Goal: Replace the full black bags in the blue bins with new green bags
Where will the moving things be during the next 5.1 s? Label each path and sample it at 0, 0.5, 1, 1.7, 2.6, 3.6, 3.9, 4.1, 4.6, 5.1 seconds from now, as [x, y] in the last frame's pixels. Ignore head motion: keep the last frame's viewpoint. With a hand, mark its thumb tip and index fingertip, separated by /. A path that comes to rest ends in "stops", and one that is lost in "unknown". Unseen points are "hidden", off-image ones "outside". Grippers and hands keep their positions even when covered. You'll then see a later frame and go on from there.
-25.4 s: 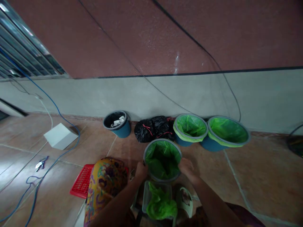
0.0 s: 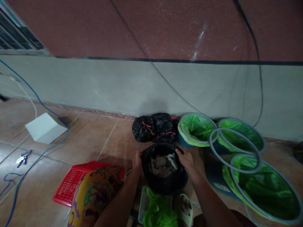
black trash bag with red drawstring: [164, 168] [163, 166] [161, 164] [163, 165] [167, 173] [170, 181] [171, 182] [171, 178] stops
right hand: [178, 150]/[177, 150] [177, 146]/[173, 143] [167, 145]/[164, 138] [178, 159]/[181, 154] [194, 160]/[190, 161] [175, 167]/[172, 150] [169, 158]/[169, 164] [173, 156]/[168, 160] [178, 155]/[169, 159] [181, 146]/[174, 145]

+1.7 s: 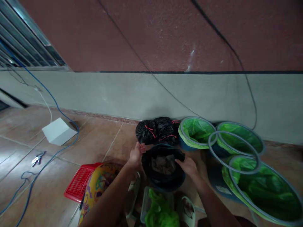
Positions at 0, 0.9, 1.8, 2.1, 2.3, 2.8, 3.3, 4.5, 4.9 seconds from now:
black trash bag with red drawstring: [163, 165] [166, 171] [168, 175] [169, 176] [170, 174] stops
right hand: [178, 160]/[181, 156] [191, 158]/[187, 160] [172, 163]/[171, 149] [168, 155]/[167, 161] [171, 153]/[167, 157] [174, 150]/[167, 155] [176, 144]/[171, 144] [181, 144]/[178, 146] [186, 142]/[183, 138]

